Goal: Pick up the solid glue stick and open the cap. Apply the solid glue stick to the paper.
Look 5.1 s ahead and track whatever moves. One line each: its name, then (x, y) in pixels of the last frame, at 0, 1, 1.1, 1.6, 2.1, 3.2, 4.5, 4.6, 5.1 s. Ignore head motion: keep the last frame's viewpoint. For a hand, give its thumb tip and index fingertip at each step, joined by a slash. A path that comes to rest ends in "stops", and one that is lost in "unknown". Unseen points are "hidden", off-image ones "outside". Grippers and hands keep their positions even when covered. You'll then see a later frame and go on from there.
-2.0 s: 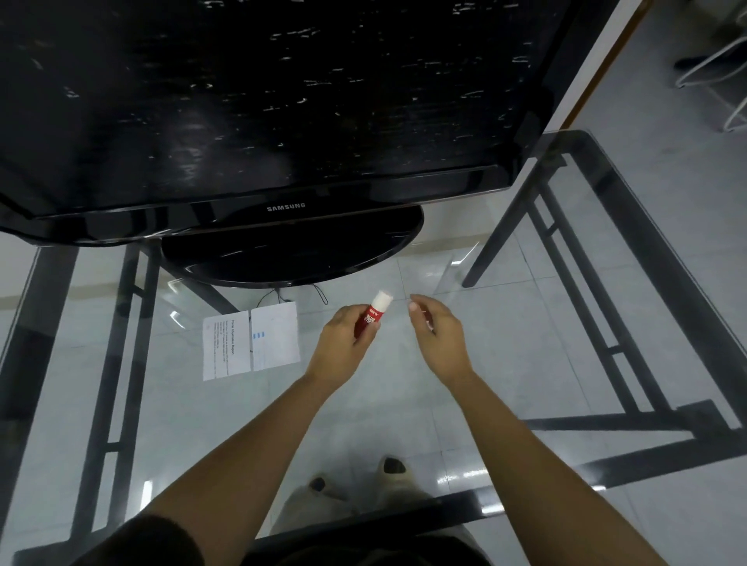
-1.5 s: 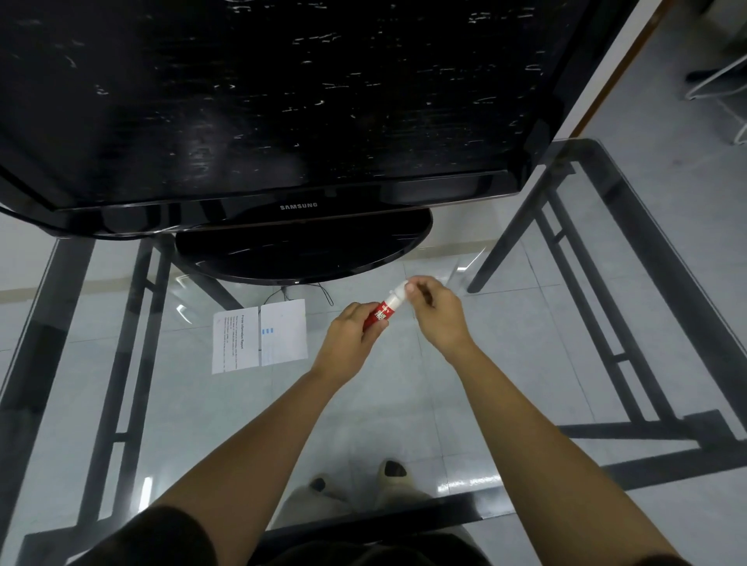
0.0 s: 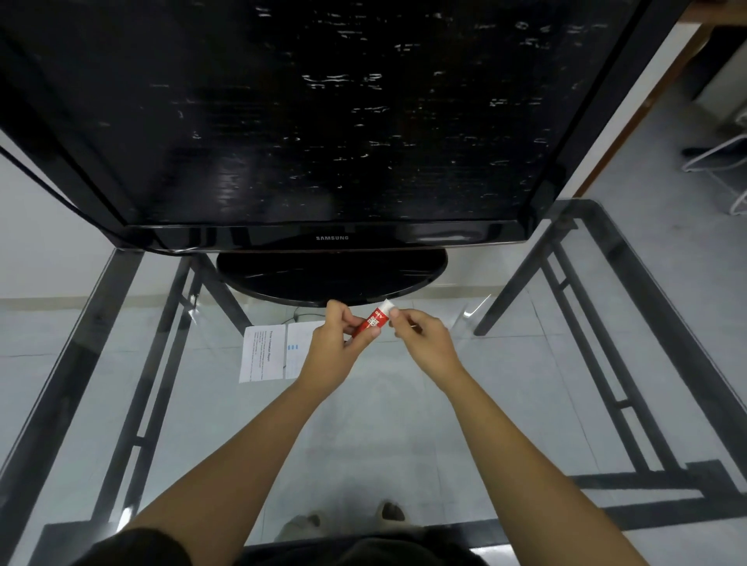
red and white glue stick: (375, 319) (377, 315) (373, 316) (363, 311) (359, 306) (361, 307) (281, 303) (272, 303) (312, 330)
white paper with blue marks: (300, 348) (300, 348) (300, 348) (300, 348) (300, 348) (300, 348) (300, 348) (305, 346) (352, 367)
left hand: (377, 327)/(356, 322) (366, 337)/(357, 335) (362, 339)/(355, 338) (354, 331)/(342, 326) (343, 327)/(339, 321) (347, 328)/(342, 325) (264, 325)/(268, 319) (252, 325)/(258, 320) (296, 348)/(298, 344)
right hand: (390, 309)/(384, 320) (380, 303)/(367, 318) (375, 302)/(362, 317) (363, 296)/(354, 312) (361, 295)/(352, 306) (364, 297)/(356, 309) (316, 351)/(321, 328) (309, 365)/(312, 336) (358, 404)/(359, 375)

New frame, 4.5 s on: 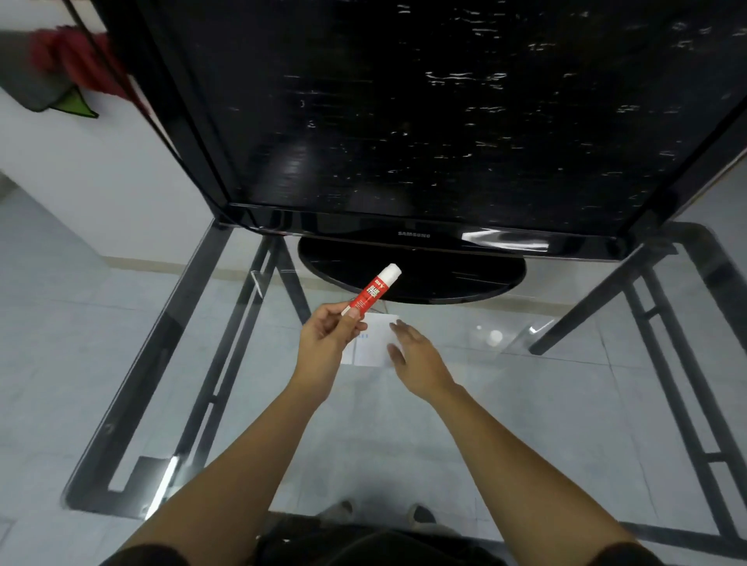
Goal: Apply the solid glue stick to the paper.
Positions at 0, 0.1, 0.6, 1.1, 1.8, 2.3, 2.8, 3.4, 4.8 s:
red and white glue stick: (372, 292) (364, 291) (394, 323) (378, 350) (389, 366) (393, 371) (401, 377) (396, 358) (408, 361)
white paper with blue marks: (375, 340) (374, 337) (423, 363) (429, 367) stops
left hand: (356, 311)/(358, 306) (345, 309)/(348, 305) (378, 338)/(378, 334) (367, 347)/(373, 343) (400, 379)/(398, 365) (404, 384)/(399, 373) (407, 391)/(405, 377) (404, 367)/(397, 360) (415, 373)/(410, 363)
right hand: (390, 344)/(396, 322) (381, 356)/(384, 329) (423, 402)/(425, 374) (424, 410)/(421, 382) (423, 414)/(421, 388) stops

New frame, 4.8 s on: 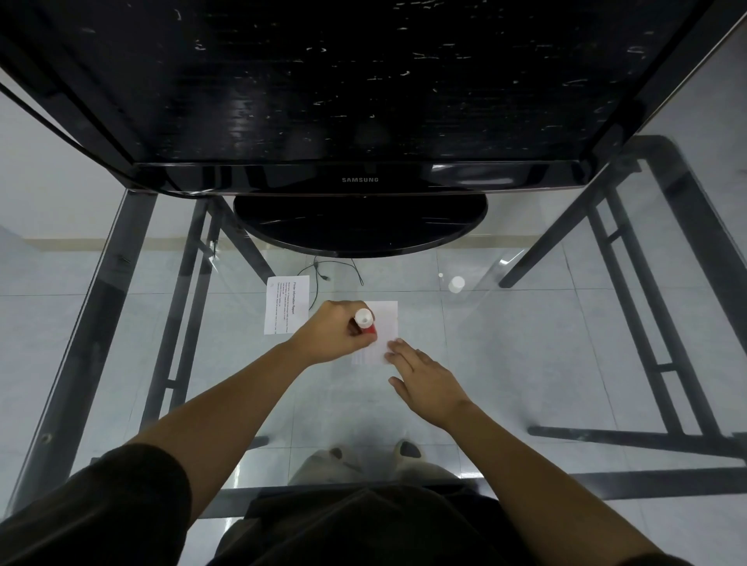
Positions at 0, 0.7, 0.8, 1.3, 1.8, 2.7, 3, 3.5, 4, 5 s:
red and white glue stick: (365, 322) (356, 295) (367, 305) (381, 311) (385, 311) (391, 299) (386, 295) (370, 337) (371, 329) (377, 302)
left hand: (374, 334)/(368, 324) (367, 302)/(360, 299) (376, 313)/(370, 306) (387, 323)/(384, 313) (392, 325)/(392, 312) (397, 311)/(392, 303) (394, 301)/(390, 296) (380, 353)/(379, 336) (379, 340)/(376, 330) (386, 310)/(382, 303)
right hand: (388, 375)/(385, 349) (389, 376)/(385, 351) (389, 376)/(385, 350) (389, 376)/(385, 351) (389, 377)/(385, 351) (390, 377)/(386, 352) (390, 377)/(386, 353) (398, 381)/(390, 354) stops

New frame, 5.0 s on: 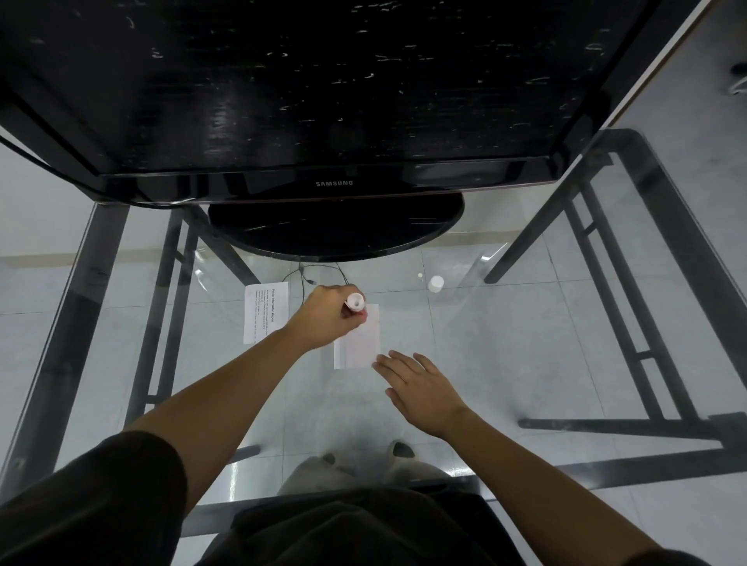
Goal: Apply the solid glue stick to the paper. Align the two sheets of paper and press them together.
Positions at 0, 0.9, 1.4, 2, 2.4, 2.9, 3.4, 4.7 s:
red and white glue stick: (356, 306) (352, 301) (399, 283) (416, 278) stops
white paper with blue marks: (357, 337) (357, 337) (357, 337) (357, 337) (357, 337) (357, 337) (353, 332) (378, 343)
white paper with black text: (266, 312) (266, 312) (266, 312) (266, 312) (266, 312) (265, 307) (266, 308) (357, 335)
left hand: (364, 313)/(361, 307) (353, 298)/(343, 306) (407, 295)/(399, 278) (422, 290)/(413, 266) (332, 297)/(328, 273) (270, 333)/(263, 311) (270, 335)/(263, 314) (367, 337)/(361, 324)
right hand: (387, 385)/(375, 358) (381, 383)/(373, 355) (423, 342)/(439, 312) (436, 338)/(454, 307) (382, 343)/(402, 309) (347, 344)/(373, 315) (352, 347)/(377, 310) (418, 345)/(418, 327)

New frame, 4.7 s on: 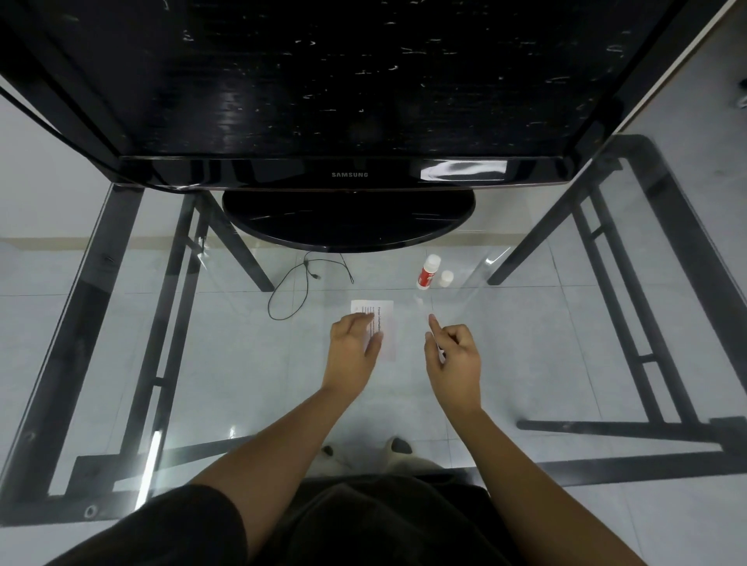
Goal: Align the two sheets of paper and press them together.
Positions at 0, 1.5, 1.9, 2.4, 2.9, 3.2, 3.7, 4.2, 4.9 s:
left hand: (377, 326)/(371, 314) (344, 319)/(343, 306) (345, 317)/(346, 307) (347, 319)/(346, 307) (353, 326)/(357, 295) (351, 336)/(353, 300) (353, 380)/(367, 349) (357, 356)/(366, 317) (353, 380)/(366, 346)
right hand: (427, 336)/(427, 318) (390, 324)/(398, 311) (392, 325)/(400, 314) (389, 325)/(398, 314) (385, 328)/(393, 299) (378, 338)/(380, 304) (379, 340)/(381, 305) (379, 340)/(380, 305) (390, 369)/(385, 334)

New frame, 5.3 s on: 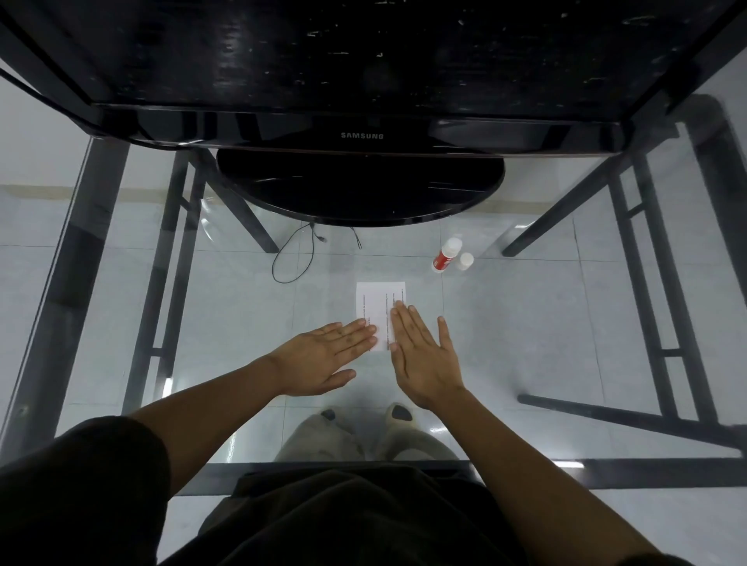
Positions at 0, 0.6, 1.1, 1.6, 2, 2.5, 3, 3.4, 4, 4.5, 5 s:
left hand: (356, 370)/(373, 333) (356, 370)/(373, 332) (357, 370)/(373, 333) (374, 373)/(378, 331) (375, 357)/(373, 312) (382, 350)/(384, 306) (384, 329)/(385, 293) (388, 328)/(392, 292) (380, 322)/(364, 277) (373, 336)/(358, 290) (376, 332)/(360, 288)
right hand: (390, 343)/(395, 305) (378, 323)/(384, 285) (386, 321)/(392, 284) (394, 323)/(402, 285) stops

